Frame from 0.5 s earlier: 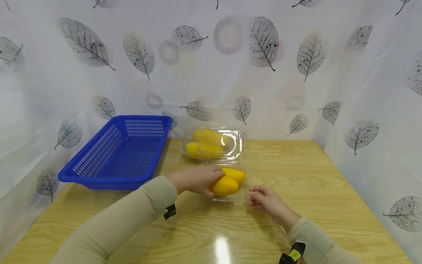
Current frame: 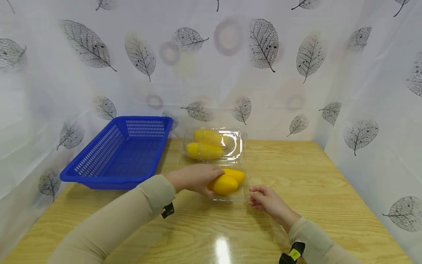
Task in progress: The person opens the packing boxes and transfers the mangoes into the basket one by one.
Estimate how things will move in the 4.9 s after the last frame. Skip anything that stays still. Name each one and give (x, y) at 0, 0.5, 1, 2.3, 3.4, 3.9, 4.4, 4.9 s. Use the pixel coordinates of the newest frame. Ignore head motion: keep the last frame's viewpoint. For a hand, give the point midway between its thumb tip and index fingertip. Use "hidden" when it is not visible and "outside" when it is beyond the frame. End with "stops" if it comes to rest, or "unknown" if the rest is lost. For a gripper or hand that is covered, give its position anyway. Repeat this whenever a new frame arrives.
yellow mango: (224, 185) (222, 181) (219, 177) (215, 167) (199, 162) (197, 162) (193, 161) (188, 160)
left hand: (218, 185) (216, 182) (214, 177) (210, 168) (195, 163) (193, 163) (190, 161) (184, 161)

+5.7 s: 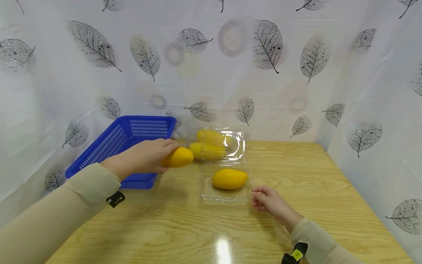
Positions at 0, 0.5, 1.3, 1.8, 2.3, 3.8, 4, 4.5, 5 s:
yellow mango: (177, 158) (169, 156) (153, 156) (147, 155) (141, 154) (136, 148) (138, 145) (140, 139) (142, 136)
left hand: (174, 159) (165, 159) (149, 157) (142, 157) (136, 157) (131, 149) (132, 147) (134, 141) (136, 137)

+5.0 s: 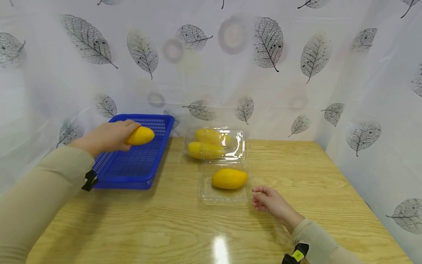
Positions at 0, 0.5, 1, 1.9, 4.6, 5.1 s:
yellow mango: (140, 136) (141, 134) (144, 132) (147, 129) hidden hidden
left hand: (134, 137) (136, 135) (138, 133) (141, 130) unknown

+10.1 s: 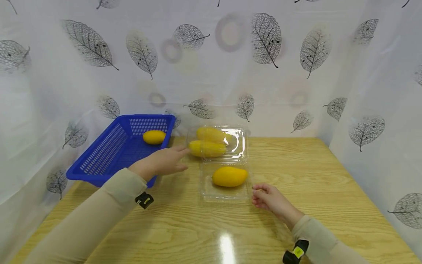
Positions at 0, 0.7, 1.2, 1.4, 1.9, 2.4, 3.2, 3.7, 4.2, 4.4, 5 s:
left hand: (189, 158) (204, 161) (212, 163) (215, 163) (222, 167) (231, 176) (235, 179) (235, 181) (235, 183) (235, 182) (234, 180)

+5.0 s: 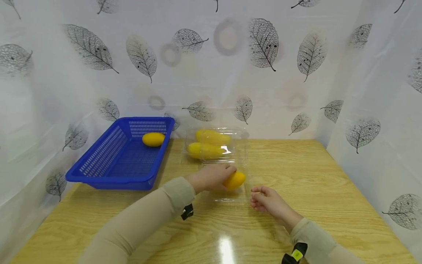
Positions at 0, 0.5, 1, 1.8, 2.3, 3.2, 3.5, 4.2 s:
yellow mango: (233, 180) (229, 176) (228, 171) (228, 165) (229, 158) (229, 151) (226, 152) (215, 152)
left hand: (233, 181) (229, 178) (227, 173) (228, 166) (228, 159) (228, 153) (226, 154) (215, 155)

